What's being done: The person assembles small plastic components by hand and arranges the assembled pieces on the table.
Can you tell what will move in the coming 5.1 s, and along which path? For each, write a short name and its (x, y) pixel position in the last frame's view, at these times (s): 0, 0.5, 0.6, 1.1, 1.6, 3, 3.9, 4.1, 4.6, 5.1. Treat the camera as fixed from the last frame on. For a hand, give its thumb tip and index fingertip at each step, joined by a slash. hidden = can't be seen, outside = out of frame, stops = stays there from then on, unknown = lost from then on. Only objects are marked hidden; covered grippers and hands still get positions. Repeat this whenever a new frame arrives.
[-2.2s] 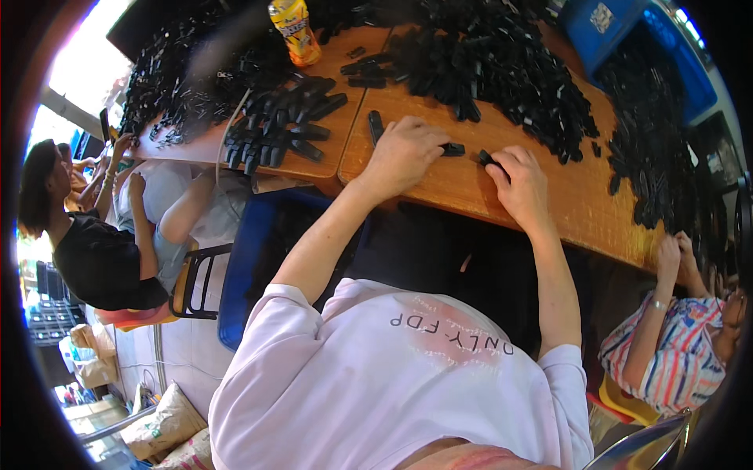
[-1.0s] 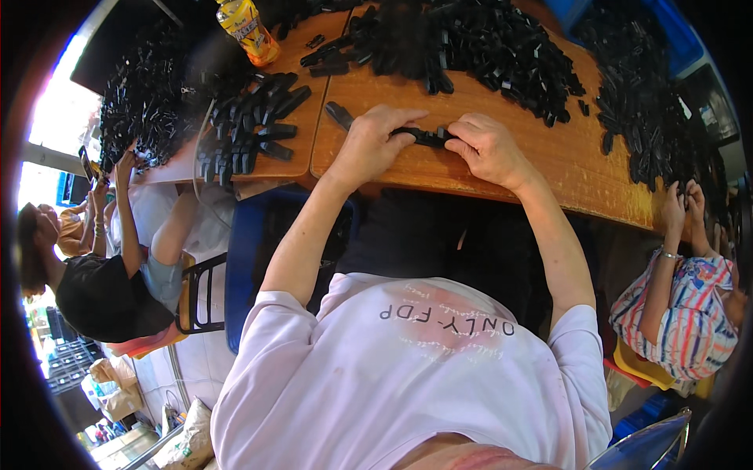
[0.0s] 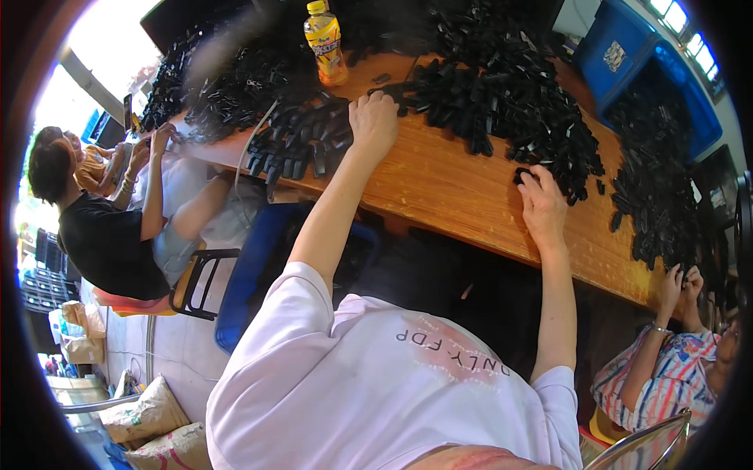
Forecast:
black plastic shell: hidden (437, 170) (441, 180) (433, 189) (425, 187) hidden hidden hidden hidden hidden
small black plastic insert: (521, 176) (493, 205) (494, 201) (464, 197) hidden hidden hidden hidden hidden hidden
black plastic shell: hidden (424, 139) (424, 139) (424, 139) (424, 139) (464, 190) (397, 145) hidden hidden hidden
black plastic shell: hidden hidden hidden hidden hidden (445, 134) (445, 134) (445, 134) (458, 190) (443, 188)
small black plastic insert: hidden hidden hidden hidden hidden hidden (525, 167) (517, 180) (494, 200) (472, 195)
left hand: (388, 111)/(388, 102) (427, 176)/(437, 159) (433, 184)/(442, 161) (436, 192)/(444, 176) (421, 195)/(430, 175) (452, 193)/(468, 178) (387, 156)/(393, 134) (423, 135)/(431, 117) (445, 191)/(453, 180) (442, 192)/(456, 173)
right hand: (523, 185)/(526, 172) (498, 209)/(498, 195) (499, 204)/(500, 194) (467, 201)/(473, 194) (448, 197)/(456, 191) (493, 193)/(500, 185) (516, 174)/(522, 162) (510, 177)/(516, 167) (490, 202)/(496, 190) (472, 203)/(478, 194)

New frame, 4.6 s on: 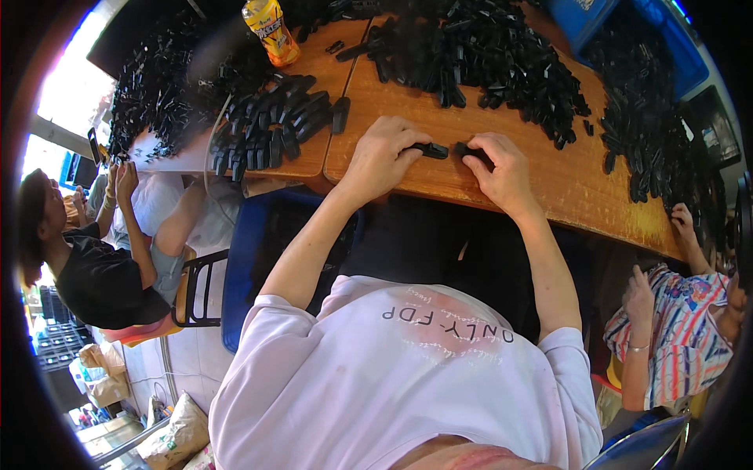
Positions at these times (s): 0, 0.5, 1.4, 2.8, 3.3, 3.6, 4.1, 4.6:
black plastic shell: (428, 149) (412, 150) (418, 149) hidden hidden hidden hidden hidden
small black plastic insert: (471, 153) (446, 151) (447, 154) hidden hidden hidden hidden hidden
black plastic shell: hidden hidden hidden hidden (398, 105) (404, 136) (398, 140) (362, 156)
small black plastic insert: hidden hidden hidden (489, 124) (484, 136) (467, 136) (430, 141) hidden
left hand: (416, 152)/(423, 139) (412, 154)/(424, 131) (420, 156)/(430, 133) (369, 94)/(360, 80) (395, 117)/(401, 102) (394, 136)/(402, 117) (397, 143)/(403, 120) (354, 168)/(357, 148)
right hand: (467, 156)/(471, 142) (447, 160)/(452, 149) (451, 161)/(458, 155) (490, 128)/(490, 122) (481, 133)/(486, 128) (459, 139)/(465, 130) (430, 147)/(434, 139) (452, 130)/(458, 125)

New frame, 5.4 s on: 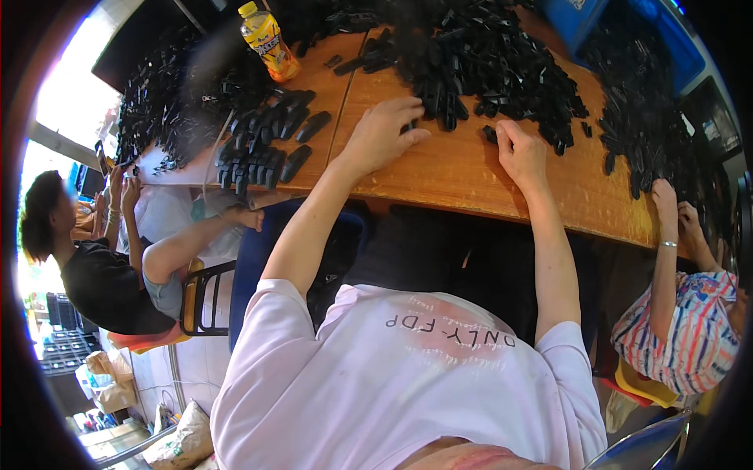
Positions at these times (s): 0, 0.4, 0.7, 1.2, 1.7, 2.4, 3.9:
black plastic shell: (408, 125) (406, 142) (410, 159) (408, 154) (318, 130) (318, 130) hidden
small black plastic insert: (491, 134) (492, 143) (443, 159) hidden hidden hidden hidden
black plastic shell: hidden hidden hidden hidden hidden (458, 160) (327, 132)
small black plastic insert: hidden hidden hidden hidden (498, 121) (489, 169) hidden
left hand: (410, 128)/(419, 106) (398, 152)/(402, 124) (413, 164)/(419, 144) (411, 162)/(418, 140) (404, 99)/(416, 78) (452, 166)/(460, 140) (452, 109)/(451, 96)
right hand: (497, 128)/(497, 127) (482, 142)/(490, 135) (444, 163)/(451, 154) (424, 161)/(433, 154) (498, 124)/(502, 118) (492, 168)/(493, 165) (511, 122)/(522, 118)

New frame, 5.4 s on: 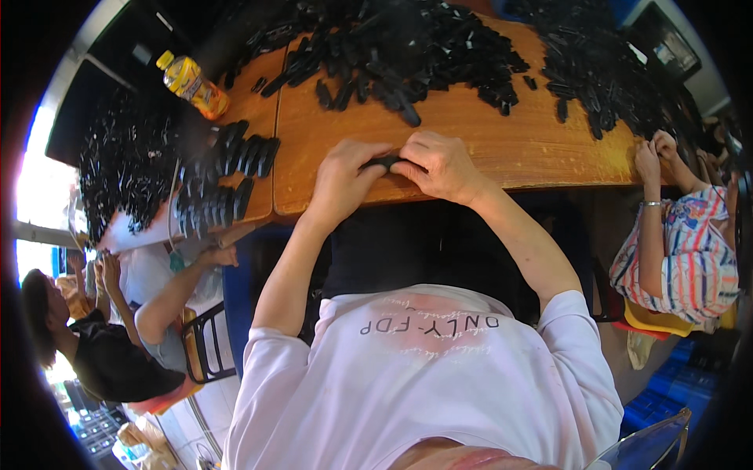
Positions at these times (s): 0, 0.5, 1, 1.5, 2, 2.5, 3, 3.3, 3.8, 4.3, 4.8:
black plastic shell: (381, 162) (267, 159) stops
black plastic shell: hidden hidden (340, 142) (341, 158) (345, 167) (335, 168) (336, 172) (333, 171) (316, 170) (281, 155) (281, 155)
small black plastic insert: hidden (488, 105) (442, 143) (441, 155) (433, 161) (374, 164) (384, 164) (369, 162) hidden hidden hidden
black plastic shell: hidden hidden (372, 113) (372, 113) (372, 113) (372, 113) (372, 113) (372, 113) (372, 113) (382, 109) (368, 151)
small black plastic insert: hidden hidden (467, 103) (467, 103) (467, 103) (467, 103) (467, 103) (467, 103) (467, 103) (463, 123) (430, 143)
left hand: (380, 170)/(385, 148) (315, 93)/(310, 72) (349, 127)/(343, 113) (349, 164)/(352, 140) (351, 167)/(355, 141) (353, 173)/(357, 146) (351, 172)/(358, 148) (348, 171)/(353, 146) (314, 177)/(315, 153) (376, 117)/(379, 100) (363, 155)/(367, 127)
right hand: (398, 167)/(408, 161) (488, 116)/(486, 104) (459, 139)/(459, 134) (434, 160)/(438, 142) (431, 165)/(434, 150) (378, 173)/(383, 165) (389, 174)/(391, 160) (377, 171)/(386, 164) (402, 162)/(399, 149) (452, 126)/(454, 116) (432, 150)/(435, 135)

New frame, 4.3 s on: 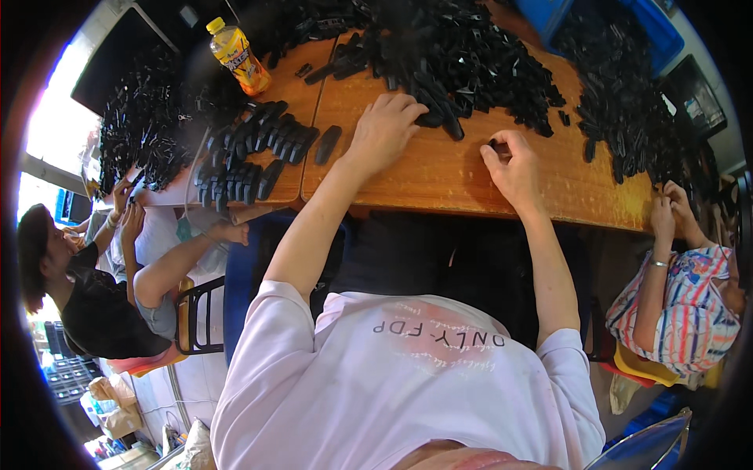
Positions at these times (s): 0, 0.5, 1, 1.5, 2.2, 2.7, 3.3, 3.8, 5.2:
black plastic shell: (426, 119) (407, 157) (400, 159) (399, 157) (334, 142) stops
small black plastic insert: (499, 147) (465, 160) (434, 159) hidden hidden hidden hidden hidden hidden
black plastic shell: hidden hidden hidden hidden hidden (422, 150) (426, 158) (421, 162) (357, 147)
small black plastic insert: hidden hidden hidden hidden (528, 129) (490, 155) (481, 175) (480, 180) hidden
left hand: (417, 125)/(423, 109) (399, 159)/(408, 133) (401, 162)/(409, 138) (409, 163)/(418, 140) (471, 135)/(478, 112) (404, 159)/(418, 135) (411, 168)/(421, 148) (409, 167)/(415, 150) (426, 156)/(423, 141)
right hand: (487, 148)/(490, 139) (465, 167)/(470, 154) (439, 163)/(439, 149) (420, 165)/(421, 157) (529, 135)/(533, 123) (485, 157)/(491, 147) (493, 182)/(482, 151) (480, 187)/(483, 178) (519, 157)/(522, 148)

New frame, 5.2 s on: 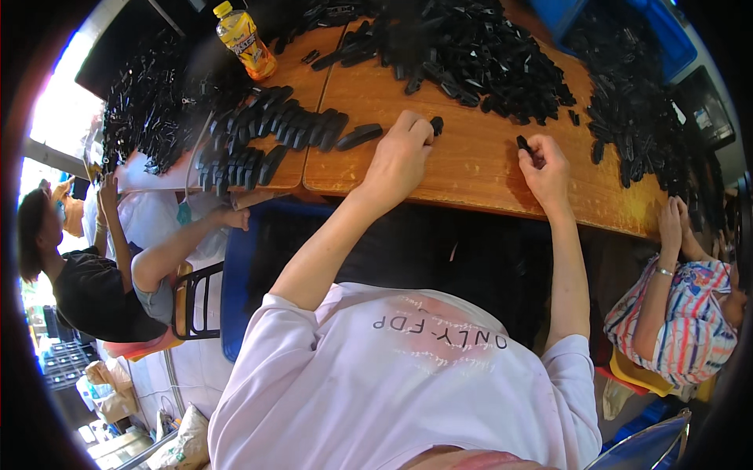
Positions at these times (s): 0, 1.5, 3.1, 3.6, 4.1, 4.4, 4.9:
black plastic shell: (434, 127) (404, 144) (314, 146) (314, 146) (314, 146) hidden hidden
black plastic shell: hidden hidden (420, 159) (409, 157) (420, 157) (328, 127) (267, 118)
small black plastic insert: hidden hidden (471, 155) (446, 159) (442, 158) hidden hidden
left hand: (429, 147)/(427, 132) (393, 144)/(405, 128) (406, 154)/(425, 144) (405, 159)/(415, 138) (413, 164)/(422, 144) (321, 136)/(314, 123) (342, 115)/(336, 100)
right hand: (524, 152)/(527, 143) (439, 150)/(443, 143) (477, 154)/(477, 143) (450, 162)/(454, 152) (432, 161)/(433, 150) (513, 124)/(517, 110) (523, 125)/(527, 116)

